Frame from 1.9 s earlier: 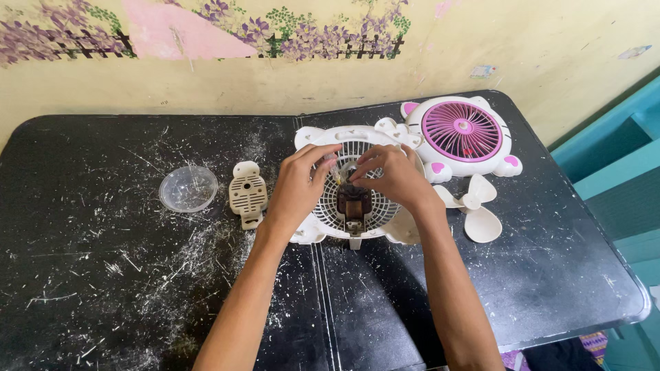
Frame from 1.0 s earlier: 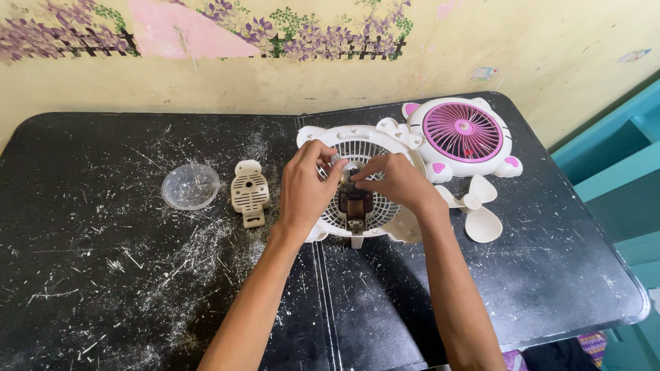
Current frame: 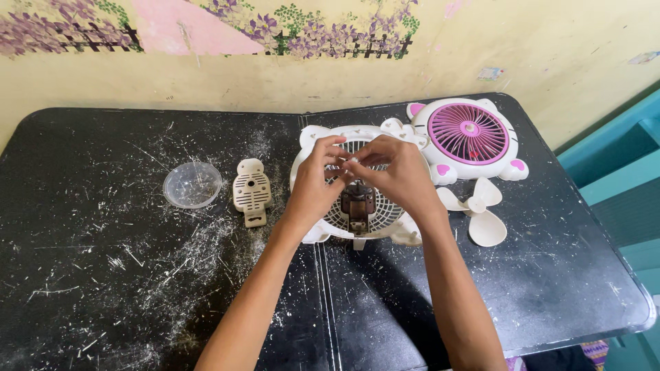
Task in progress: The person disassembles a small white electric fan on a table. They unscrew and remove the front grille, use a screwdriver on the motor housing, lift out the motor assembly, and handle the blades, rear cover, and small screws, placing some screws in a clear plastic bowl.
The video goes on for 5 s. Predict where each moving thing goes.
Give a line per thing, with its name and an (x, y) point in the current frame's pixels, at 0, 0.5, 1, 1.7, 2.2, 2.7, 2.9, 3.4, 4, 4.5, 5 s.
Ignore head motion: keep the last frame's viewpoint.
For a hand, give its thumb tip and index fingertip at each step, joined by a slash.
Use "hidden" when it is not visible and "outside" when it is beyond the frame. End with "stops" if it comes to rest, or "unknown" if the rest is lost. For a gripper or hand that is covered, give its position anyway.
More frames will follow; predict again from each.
left hand: (351, 174)/(343, 142) (355, 175)/(344, 153) (353, 172)/(347, 156) (349, 173)/(349, 150) (343, 157)/(351, 135) (343, 154)/(349, 137) (347, 158)/(348, 147) (343, 158)/(340, 150) (349, 160)/(337, 156) (352, 162)/(333, 158) (348, 155)/(356, 145)
right hand: (349, 166)/(354, 160) (348, 170)/(354, 161) (350, 169)/(355, 158) (353, 167)/(349, 155) (364, 191)/(358, 177) (356, 194)/(350, 187) (347, 191)/(355, 184) (354, 190)/(355, 183) (356, 190)/(356, 181) (359, 188)/(358, 182) (359, 186)/(356, 177)

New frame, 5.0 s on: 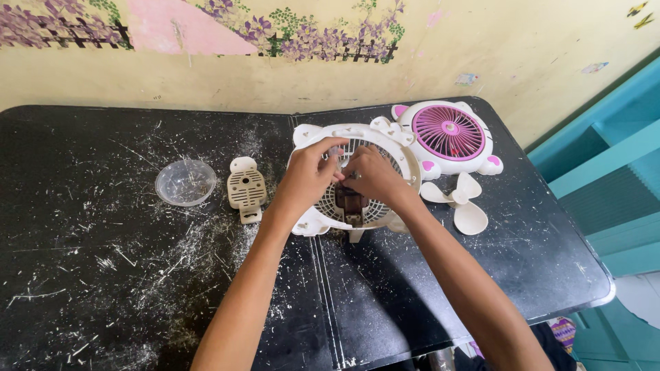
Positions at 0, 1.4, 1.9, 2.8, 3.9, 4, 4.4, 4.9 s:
left hand: (340, 153)/(347, 143) (340, 152)/(337, 153) (341, 152)/(336, 155) (340, 154)/(337, 151) (345, 151)/(337, 148) (343, 152)/(342, 139) (341, 156)/(342, 144) (347, 161)/(349, 149)
right hand: (348, 185)/(345, 176) (342, 172)/(342, 171) (343, 170)/(345, 169) (345, 169)/(340, 162) (351, 187)/(342, 174) (351, 187)/(339, 170) (350, 187)/(341, 173) (346, 184)/(349, 176)

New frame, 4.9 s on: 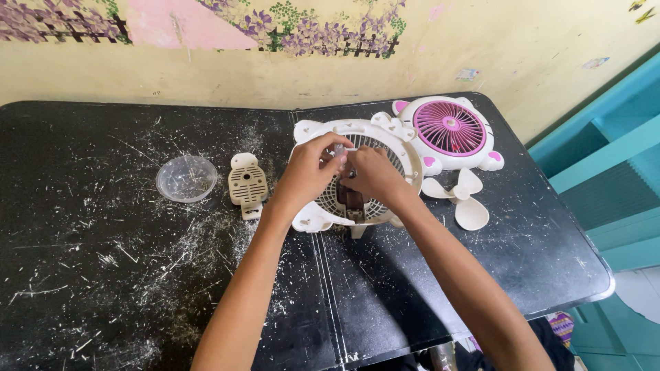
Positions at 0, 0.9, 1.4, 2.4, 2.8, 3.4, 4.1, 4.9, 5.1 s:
left hand: (348, 157)/(350, 145) (348, 150)/(328, 147) (344, 147)/(345, 139) (346, 153)/(351, 139) (353, 151)/(355, 135) (350, 151)/(348, 135) (345, 155)/(330, 149) (345, 158)/(340, 142) (344, 155)/(336, 144)
right hand: (347, 180)/(350, 172) (345, 183)/(348, 173) (346, 183)/(343, 164) (345, 185)/(346, 162) (339, 179)/(348, 148) (343, 184)/(345, 160) (345, 185)/(340, 159) (346, 184)/(350, 180) (347, 185)/(349, 179)

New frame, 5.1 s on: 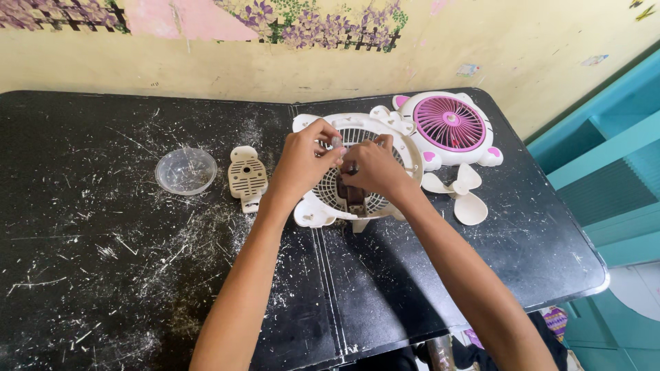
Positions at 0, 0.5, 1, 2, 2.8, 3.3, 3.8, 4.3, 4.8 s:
clear-handled screwdriver: (336, 145) (330, 147) (333, 150) (331, 144) (330, 143) (327, 140) (298, 124) (202, 140) (166, 149)
small screw: hidden hidden hidden hidden hidden hidden (328, 158) (229, 139) hidden
left hand: (344, 149)/(337, 139) (347, 147)/(326, 136) (343, 154)/(322, 147) (339, 145)/(328, 130) (344, 145)/(332, 139) (341, 139)/(331, 133) (302, 107)/(296, 101) (221, 149)/(213, 143) (170, 152)/(169, 149)
right hand: (346, 180)/(349, 174) (345, 180)/(347, 174) (347, 181)/(342, 174) (346, 179)/(339, 165) (345, 176)/(344, 167) (344, 177)/(339, 161) (336, 155)/(332, 142) (242, 141)/(237, 135) (217, 173)/(210, 167)

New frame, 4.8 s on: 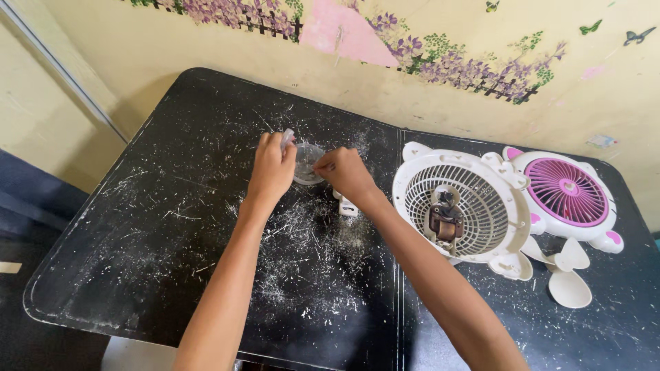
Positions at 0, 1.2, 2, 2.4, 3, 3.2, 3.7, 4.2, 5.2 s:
clear-handled screwdriver: (288, 139) (455, 183) (445, 185) (451, 189) stops
white fan housing with motor: (461, 209) (447, 208) (434, 209) (434, 210) (431, 208) (430, 208) (439, 207) stops
left hand: (290, 143)/(289, 139) (462, 189)/(455, 178) (453, 189)/(446, 178) (459, 197)/(452, 187) (468, 202)/(459, 186) (466, 199)/(455, 185) (461, 199)/(462, 188) (455, 203)/(455, 194) (459, 204)/(457, 192)
right hand: (319, 171)/(314, 164) (477, 192)/(490, 162) (471, 221)/(470, 183) (467, 226)/(470, 181) (458, 224)/(471, 179) (456, 226)/(469, 180) (479, 176)/(478, 170) (463, 190)/(465, 178) (464, 191)/(462, 176)

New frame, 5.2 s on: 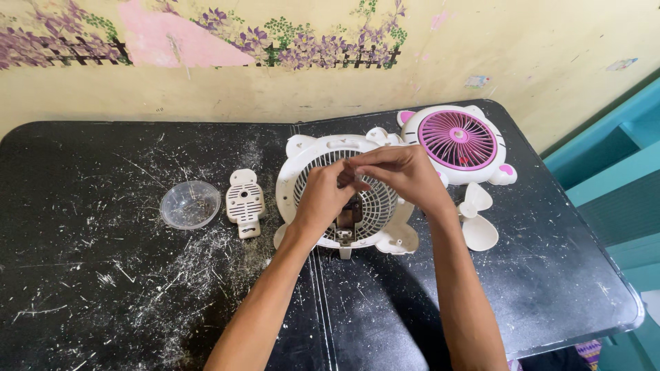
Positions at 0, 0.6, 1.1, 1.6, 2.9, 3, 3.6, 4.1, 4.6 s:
white fan housing with motor: (345, 194) (345, 194) (345, 194) (346, 188) (339, 185) (339, 185) (339, 184) stops
left hand: (365, 183)/(361, 172) (360, 183)/(364, 157) (364, 177)/(361, 167) (363, 173)/(360, 160) (367, 158)/(355, 154) (367, 158)/(358, 152) (354, 164)/(351, 155) (364, 161)/(354, 154) (355, 160)/(351, 143)
right hand: (361, 171)/(354, 157) (364, 173)/(362, 159) (377, 164)/(363, 150) (384, 171)/(379, 153) (394, 187)/(385, 158) (393, 185)/(385, 157) (387, 170)/(387, 147) (373, 183)/(369, 162) (374, 185)/(364, 166)

